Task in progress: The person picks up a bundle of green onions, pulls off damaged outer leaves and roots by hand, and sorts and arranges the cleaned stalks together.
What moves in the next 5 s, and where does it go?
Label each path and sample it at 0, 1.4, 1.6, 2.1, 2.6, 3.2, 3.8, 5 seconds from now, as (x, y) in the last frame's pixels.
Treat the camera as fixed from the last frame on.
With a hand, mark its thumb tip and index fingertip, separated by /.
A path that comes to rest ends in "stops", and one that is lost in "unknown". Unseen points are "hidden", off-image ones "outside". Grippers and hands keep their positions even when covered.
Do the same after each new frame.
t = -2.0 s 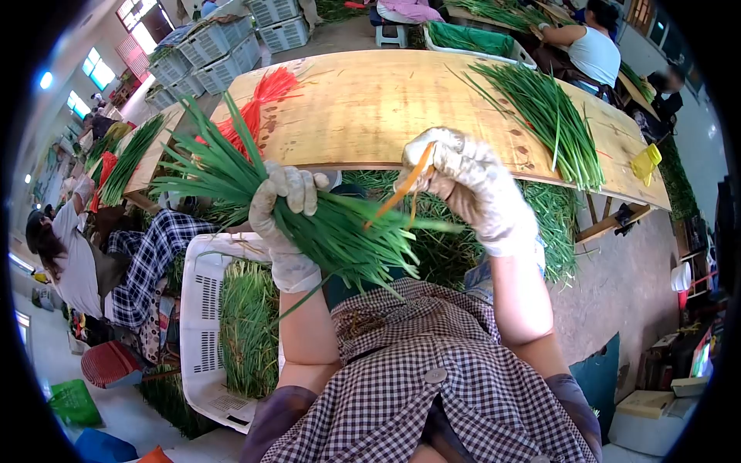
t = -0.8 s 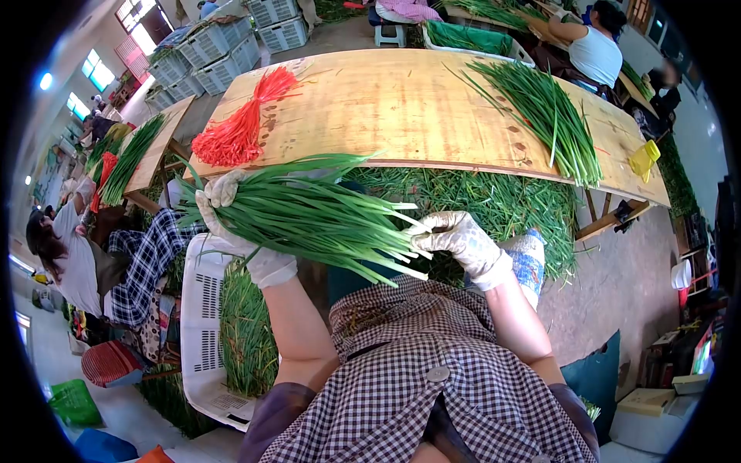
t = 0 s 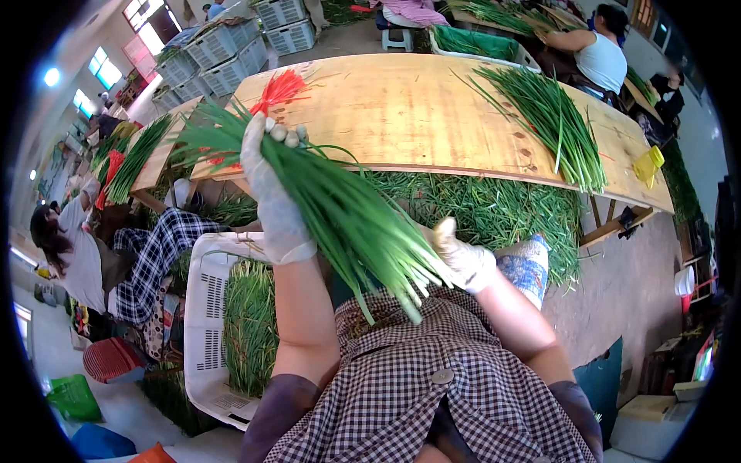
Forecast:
bunch of green onions: (324, 208) (421, 91) (399, 117) (413, 103) stops
bunch of cleaned green onions: hidden hidden hidden (370, 133) (368, 156) (369, 162) (363, 153) (372, 166)
left hand: (254, 115)/(268, 129) (400, 150)/(420, 155) (384, 168)/(398, 171) (397, 165)/(408, 159) (394, 192)/(410, 196) (407, 192)/(409, 188) (371, 172)/(412, 177) (404, 193)/(405, 184)
right hand: (440, 220)/(380, 215) (433, 113)/(412, 124) (447, 133)/(426, 156) (477, 133)/(486, 142) (430, 205)/(426, 197) (425, 205)/(424, 205) (423, 205)/(428, 195) (422, 202)/(419, 200)

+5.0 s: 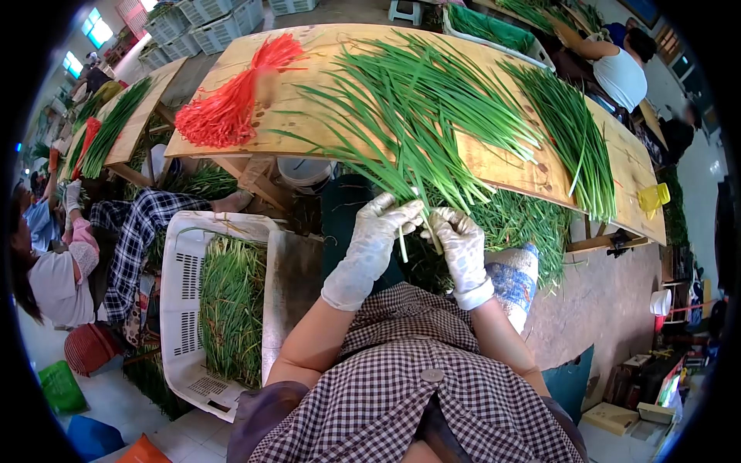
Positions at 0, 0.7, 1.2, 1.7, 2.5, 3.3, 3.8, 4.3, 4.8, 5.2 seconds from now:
bunch of cleaned green onions: (380, 168) (370, 174) (367, 175) (314, 150) (394, 150) (398, 156) (368, 160) (374, 151) (373, 147) (380, 142)
left hand: (414, 205)/(414, 193) (404, 203)/(410, 186) (397, 204)/(404, 191) (365, 180)/(367, 181) (425, 180)/(420, 183) (421, 207)/(421, 208) (399, 192)/(403, 192) (408, 183)/(422, 184) (405, 192)/(405, 189) (423, 191)/(424, 185)
right hand: (433, 218)/(428, 213) (434, 215)/(428, 209) (437, 229)/(428, 229) (472, 247)/(474, 245) (479, 195)/(458, 199) (428, 220)/(427, 216) (438, 218)/(431, 210) (445, 213)/(433, 211) (444, 234)/(436, 239) (457, 229)/(460, 212)

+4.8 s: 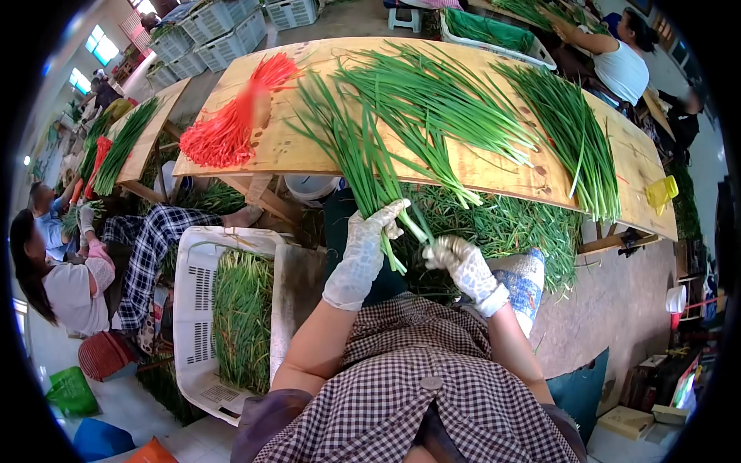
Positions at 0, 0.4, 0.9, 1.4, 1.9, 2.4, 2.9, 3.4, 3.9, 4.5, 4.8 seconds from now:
bunch of cleaned green onions: (361, 162) (366, 157) (383, 177) (346, 166) (366, 171) (331, 174) (350, 176) (362, 162) (364, 165) (374, 165) (368, 160)
left hand: (395, 205)/(396, 202) (410, 204)/(412, 198) (419, 221)/(417, 218) (396, 196)/(404, 193) (413, 204)/(421, 196) (374, 179)/(383, 180) (387, 199)/(393, 189) (411, 192)/(415, 189) (417, 204)/(416, 192) (426, 199)/(430, 193) (440, 208)/(433, 197)
right hand: (438, 245)/(431, 250) (446, 240)/(450, 223) (428, 232)/(426, 227) (484, 221)/(491, 207) (441, 237)/(434, 235) (456, 280)/(456, 273) (514, 184)/(517, 186) (451, 204)/(459, 201) (469, 221)/(468, 211) (456, 230)/(444, 230) (448, 219)/(452, 215)

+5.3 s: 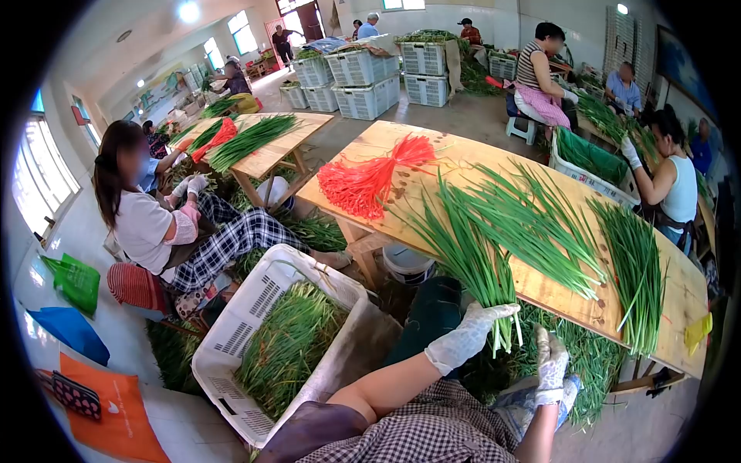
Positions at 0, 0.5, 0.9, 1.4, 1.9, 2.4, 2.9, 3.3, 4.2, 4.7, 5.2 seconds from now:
bunch of green onions: (535, 229) (535, 229) (535, 229) (535, 229) (535, 229) (544, 231) (560, 238) stops
bunch of cleaned green onions: (477, 260) (474, 262) (477, 262) (466, 259) (463, 254) (480, 249) (473, 252) (470, 252) (481, 254) (481, 260) (487, 265)
left hand: (516, 308)/(509, 300) (513, 313)/(509, 305) (513, 313)/(511, 302) (494, 308)/(498, 301) (494, 297)/(492, 288) (500, 283)/(507, 285) (496, 295)/(503, 294) (498, 295)/(499, 292) (514, 303)/(504, 293) (508, 300)/(512, 287) (517, 317)/(512, 307)
right hand: (543, 333)/(543, 328) (517, 335)/(515, 334) (517, 341)/(509, 342) (527, 331)/(519, 327) (511, 355)/(514, 356) (573, 286)/(580, 282) (568, 299)/(572, 300) (513, 325)/(510, 323) (529, 326)/(529, 311) (565, 298)/(570, 290) (517, 328)/(517, 324)

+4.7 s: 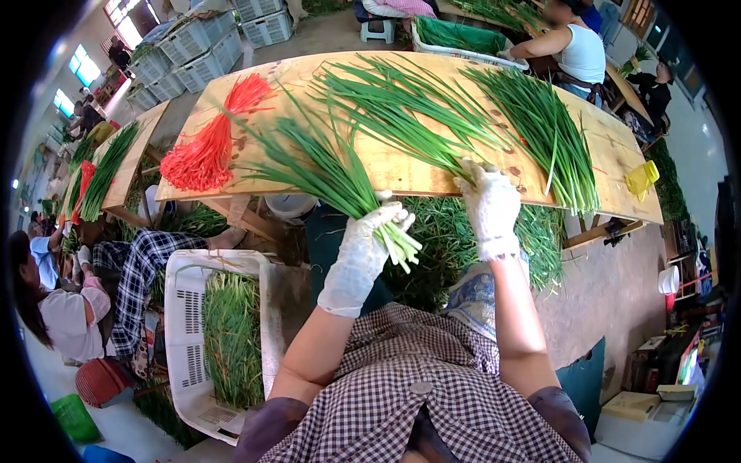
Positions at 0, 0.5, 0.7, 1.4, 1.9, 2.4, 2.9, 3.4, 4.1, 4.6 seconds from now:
bunch of cleaned green onions: (336, 176) (352, 177) (348, 174) (329, 176) (348, 180) (351, 179) (318, 160) (354, 170) (346, 175) (335, 173)
left hand: (389, 208)/(388, 191) (412, 221)/(403, 211) (406, 220)/(395, 209) (391, 202)/(391, 200) (406, 222)/(396, 213) (407, 227)/(402, 218) (382, 210)/(381, 201) (403, 215)/(402, 199) (404, 221)/(398, 211) (400, 222)/(391, 209)
right hand: (465, 179)/(468, 168) (417, 233)/(416, 228) (422, 249)/(424, 247) (435, 222)/(444, 213) (415, 236)/(414, 228) (447, 261)/(442, 256) (472, 186)/(478, 176) (460, 193)/(470, 189) (428, 235)/(426, 234) (420, 233)/(418, 225)

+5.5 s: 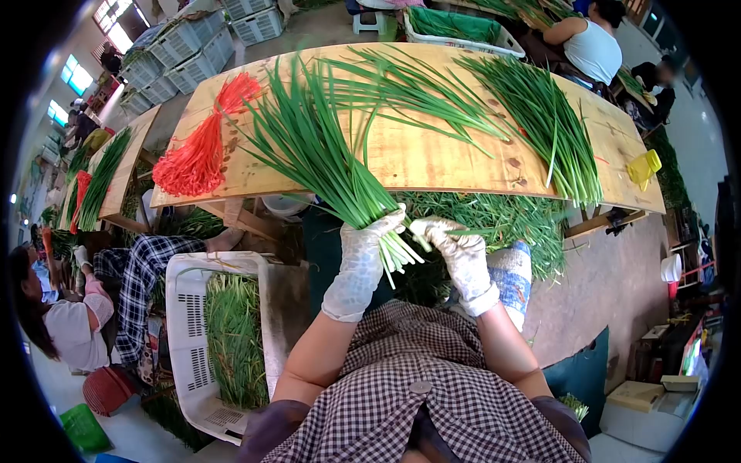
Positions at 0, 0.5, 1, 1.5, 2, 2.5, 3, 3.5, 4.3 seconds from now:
bunch of cleaned green onions: (330, 168) (319, 146) (320, 165) (321, 161) (345, 168) (348, 165) (346, 170) (333, 170) (358, 166)
left hand: (399, 214)/(390, 202) (375, 193)/(384, 179) (382, 198)/(385, 191) (388, 194)/(379, 188) (401, 216)/(407, 203) (402, 219)/(405, 211) (404, 217)/(405, 208) (396, 218)/(396, 213) (406, 207)/(405, 199)
right hand: (430, 234)/(420, 226) (470, 233)/(474, 212) (440, 206)/(429, 215) (430, 240)/(436, 240) (420, 246)/(420, 243) (475, 198)/(484, 185) (424, 230)/(424, 226) (453, 284)/(463, 285) (441, 249)/(444, 240)

